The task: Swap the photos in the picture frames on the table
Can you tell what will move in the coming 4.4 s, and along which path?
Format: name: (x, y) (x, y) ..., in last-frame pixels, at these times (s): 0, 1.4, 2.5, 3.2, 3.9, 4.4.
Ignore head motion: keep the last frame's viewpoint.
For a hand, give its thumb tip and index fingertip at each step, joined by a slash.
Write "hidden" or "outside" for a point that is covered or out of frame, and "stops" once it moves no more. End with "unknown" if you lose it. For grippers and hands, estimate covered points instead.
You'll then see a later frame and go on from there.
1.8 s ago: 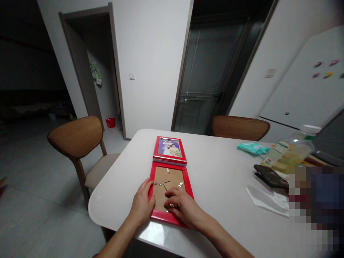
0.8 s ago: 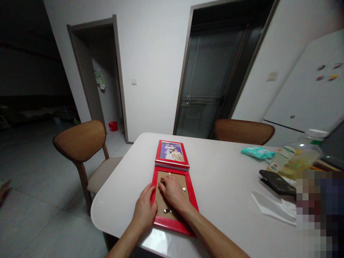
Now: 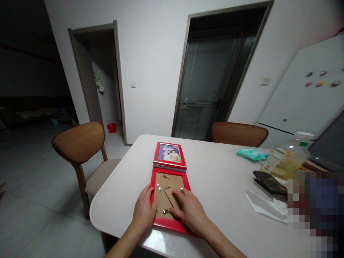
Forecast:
red picture frame: (172, 199) (175, 203) (184, 207) (182, 203) stops
brown backing board with stand: (170, 196) (126, 199) stops
photo of couple with white backing sheet: hidden (173, 196) (155, 198) (156, 174) (184, 202) (188, 201)
left hand: (154, 201)/(155, 187) (182, 225)/(179, 198) (138, 213)/(142, 199) (143, 188)/(148, 177) (173, 211)/(169, 192) (174, 224)/(172, 198)
right hand: (173, 207)/(173, 195) (189, 194)/(192, 179) (199, 198)/(199, 192) (192, 197)/(187, 191) (200, 189)/(193, 187) (197, 192)/(192, 186)

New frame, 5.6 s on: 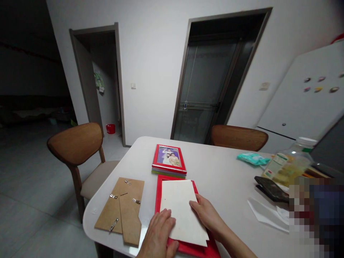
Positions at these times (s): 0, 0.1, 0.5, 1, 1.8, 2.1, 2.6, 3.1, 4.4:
brown backing board with stand: (122, 206) (122, 206) (122, 206) (122, 206) (123, 207) (115, 215) (168, 199) (187, 210) (166, 204)
left hand: (171, 242)/(176, 221) (171, 242)/(176, 222) (177, 249)/(179, 223) (177, 248)/(179, 224) (110, 231)/(113, 211) (105, 237)/(110, 219) (166, 240)/(173, 203) outside/(196, 239) (159, 242)/(159, 232)
right hand: (191, 199)/(184, 197) (190, 198)/(187, 200) (190, 199)/(191, 190) (188, 218)/(185, 206) (131, 238)/(132, 217) (130, 233)/(125, 210) (205, 236)/(194, 217) (213, 233)/(202, 222) (166, 243)/(161, 225)

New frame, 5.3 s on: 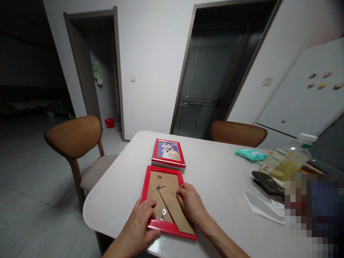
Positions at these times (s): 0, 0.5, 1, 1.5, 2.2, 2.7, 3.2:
red picture frame: (167, 199) (167, 199) (167, 199) (167, 199) (167, 199) (165, 197) (192, 192)
brown backing board with stand: (166, 196) (166, 196) (166, 196) (166, 196) (166, 196) (164, 197) (186, 191)
left hand: (156, 232)/(157, 222) (156, 233)/(156, 224) (154, 236)/(154, 225) (154, 234)/(154, 225) (152, 220)/(154, 222) unknown
right hand: (179, 192)/(176, 197) (179, 193)/(177, 196) (163, 188)/(162, 193) (151, 189)/(151, 196) (162, 173)/(163, 175) (162, 170)/(163, 173) (183, 196)/(177, 192)

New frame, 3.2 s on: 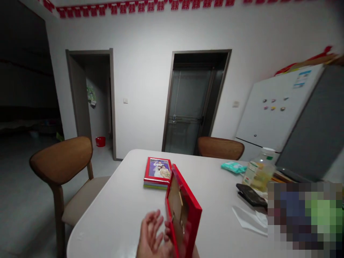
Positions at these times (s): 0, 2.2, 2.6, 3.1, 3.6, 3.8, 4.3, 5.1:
red picture frame: (183, 211) (218, 219) stops
red picture frame: (159, 170) (158, 230) (161, 235) stops
brown backing board with stand: hidden (158, 230) (159, 236) (159, 233) (159, 233) (159, 233) (158, 230) (129, 219)
left hand: (165, 232)/(150, 205) outside/(151, 244) (136, 247)/(140, 225) (135, 248)/(137, 224) (135, 246)/(138, 222) (135, 241)/(138, 219) (136, 241)/(138, 219) (118, 214)/(121, 215)
right hand: (175, 216)/(170, 213) (176, 238)/(178, 216) (176, 230)/(171, 227) (146, 225)/(145, 227) (157, 206)/(154, 204) (158, 214)/(153, 204) (158, 247)/(153, 238) (167, 217)/(166, 203)

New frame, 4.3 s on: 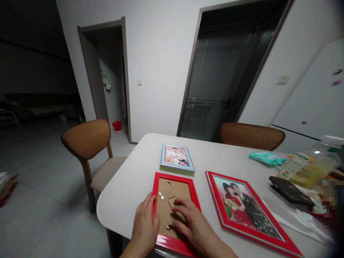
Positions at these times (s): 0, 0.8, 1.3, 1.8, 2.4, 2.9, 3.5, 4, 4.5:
red picture frame: (179, 214) (179, 214) (182, 212) (187, 213) (187, 213) (186, 209) stops
brown backing board with stand: (176, 208) (148, 195) (131, 200) (127, 198) stops
purple wedding photo with cream insert sheet: hidden (181, 210) (181, 210) (176, 192) (155, 202) (151, 196) (192, 206) (186, 205) (183, 207)
left hand: (153, 213)/(155, 195) (136, 189)/(140, 190) (120, 194)/(117, 181) (183, 220)/(194, 199) (135, 212)/(136, 197) (147, 217)/(160, 201) (167, 213)/(160, 193) (180, 236)/(177, 220) (149, 233)/(151, 212)
right hand: (175, 222)/(170, 213) (187, 198)/(185, 185) (202, 203)/(200, 186) (198, 196)/(202, 181) (204, 204)/(201, 194) (166, 196)/(163, 183) (203, 198)/(196, 188) (197, 193)/(188, 187) (187, 201)/(186, 186)

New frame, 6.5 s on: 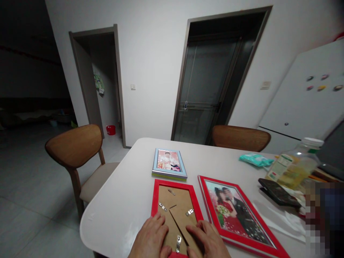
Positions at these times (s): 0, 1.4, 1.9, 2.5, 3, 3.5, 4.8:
red picture frame: (179, 219) (179, 219) (179, 219) (179, 219) (165, 212) (193, 209) (225, 202)
brown backing board with stand: (178, 216) (172, 218) (172, 218) (172, 218) (167, 211) hidden hidden
purple wedding photo with cream insert sheet: hidden hidden hidden hidden hidden (194, 207) (226, 203)
left hand: (167, 253)/(171, 232) outside/(162, 251) outside/(163, 253) outside/(162, 252) unknown

